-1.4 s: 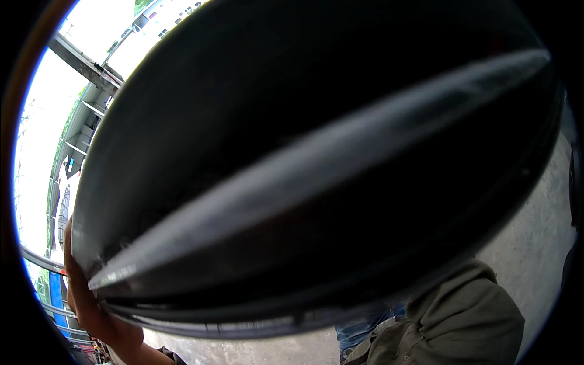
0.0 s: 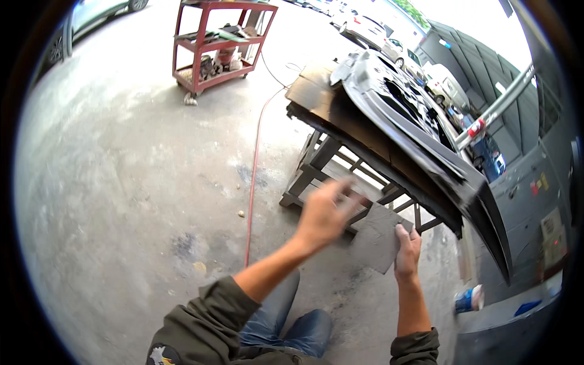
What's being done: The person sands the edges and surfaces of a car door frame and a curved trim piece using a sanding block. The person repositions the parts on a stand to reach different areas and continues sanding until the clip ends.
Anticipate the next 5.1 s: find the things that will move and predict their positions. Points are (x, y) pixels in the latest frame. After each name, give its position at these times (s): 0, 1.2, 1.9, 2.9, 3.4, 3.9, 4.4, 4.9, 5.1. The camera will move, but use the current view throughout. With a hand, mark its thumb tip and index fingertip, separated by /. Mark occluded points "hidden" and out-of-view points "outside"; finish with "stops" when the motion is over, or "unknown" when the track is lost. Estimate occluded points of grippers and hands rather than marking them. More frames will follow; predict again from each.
sanding block with grey sandpaper: (381, 237) (349, 93) (361, 102) (359, 100) (346, 88) (349, 88) (388, 123) (350, 89) (341, 90)
black car door with window frame: (415, 128) (408, 116) (414, 125) (419, 133) (411, 127) (413, 127) (418, 133) (408, 131) (410, 135)
left hand: (361, 195)/(352, 180) (347, 91)/(364, 90) (362, 100)/(358, 94) (360, 104)/(358, 100) (348, 88)/(350, 93) (346, 94)/(345, 94) (384, 122)/(384, 122) (349, 89)/(349, 92) (342, 83)/(348, 91)
right hand: (400, 226)/(394, 219) (526, 239)/(508, 240) (532, 239)/(525, 246) (526, 256)/(528, 251) (533, 255)/(518, 258) (526, 265)/(526, 248) (529, 268)/(530, 251) (510, 265)/(529, 251) (513, 273)/(525, 260)

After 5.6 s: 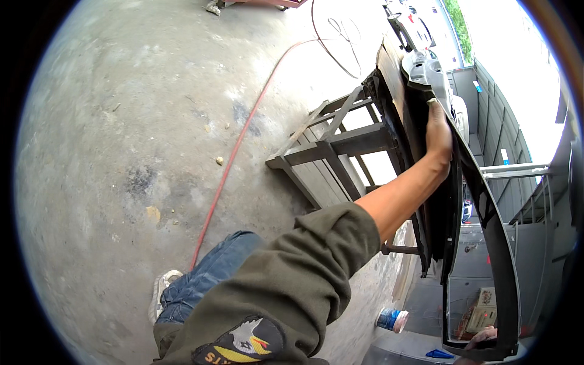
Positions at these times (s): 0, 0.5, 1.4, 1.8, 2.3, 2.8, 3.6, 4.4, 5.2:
sanding block with grey sandpaper: (433, 105) (438, 119) (461, 154) (469, 171) (448, 122) (430, 92) (488, 212) (512, 325) (484, 205)
black car door with window frame: (454, 173) (453, 183) (447, 170) (444, 165) (443, 174) (449, 178) (451, 201) (466, 221) (446, 204)
left hand: (437, 104)/(446, 104) (441, 115)/(441, 113) (474, 165)/(455, 148) (476, 184)/(458, 160) (465, 125)/(444, 108) (432, 87)/(444, 94) (511, 273)/(488, 211) (502, 358)/(502, 308) (492, 247)/(482, 198)
right hand: (485, 338)/(490, 330) (491, 341)/(490, 331) (489, 345)/(486, 336) (483, 351)/(488, 329) (481, 351)/(479, 335) (489, 336)/(483, 335) (500, 325)/(480, 320) (487, 329)/(468, 330) (497, 311)/(480, 316)

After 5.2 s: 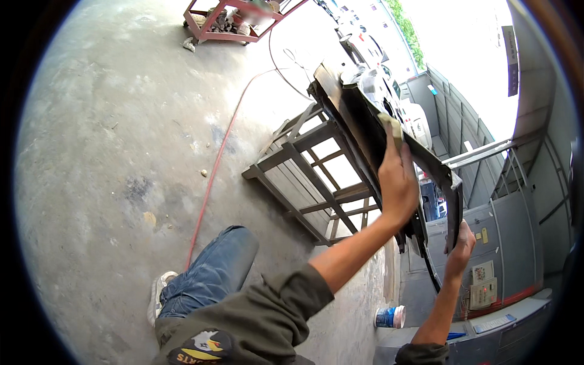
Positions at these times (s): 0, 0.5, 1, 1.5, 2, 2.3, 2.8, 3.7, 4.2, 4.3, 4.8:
sanding block with grey sandpaper: (393, 130) (400, 130) (387, 113) (359, 95) (387, 127) (363, 100) (368, 127) (375, 131) (358, 109) (363, 117) (360, 99)
black car door with window frame: (381, 155) (382, 151) (382, 144) (390, 141) (389, 146) (388, 148) (398, 146) (397, 146) (391, 132) (391, 129) (391, 145)
left hand: (412, 154)/(392, 130) (409, 150)/(391, 124) (394, 125)/(381, 113) (357, 96)/(369, 95) (389, 135)/(388, 130) (366, 100)/(380, 101) (371, 121)/(377, 118) (380, 126)/(389, 126) (360, 104)/(376, 110) (363, 111)/(380, 116) (360, 97)/(371, 101)
right hand: (464, 223)/(452, 238) (473, 228)/(455, 232) (480, 249)/(470, 246) (470, 258)/(460, 259) (478, 262)/(475, 256) (472, 249)/(462, 254) (467, 246)/(450, 251) (463, 235)/(451, 237) (457, 252)/(451, 243) (453, 253)/(445, 244) (457, 267)/(456, 255)

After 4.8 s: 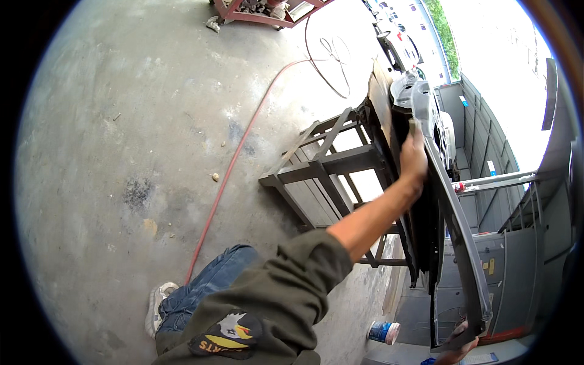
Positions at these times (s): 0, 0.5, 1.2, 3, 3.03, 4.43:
sanding block with grey sandpaper: (414, 130) (414, 121) (456, 185) (446, 197) (452, 207) (483, 312)
black car door with window frame: (434, 187) (432, 183) (427, 183) (430, 186) (430, 188) (445, 216)
left hand: (416, 128)/(426, 134) (414, 119)/(419, 116) (464, 209)/(452, 170) (449, 199)/(454, 201) (456, 217)/(457, 208) (472, 330)/(483, 296)
right hand: (461, 338)/(465, 322) (466, 357)/(471, 333) (492, 339)/(478, 333) (487, 327)/(473, 327) (488, 326)/(473, 326) (491, 300)/(473, 308)

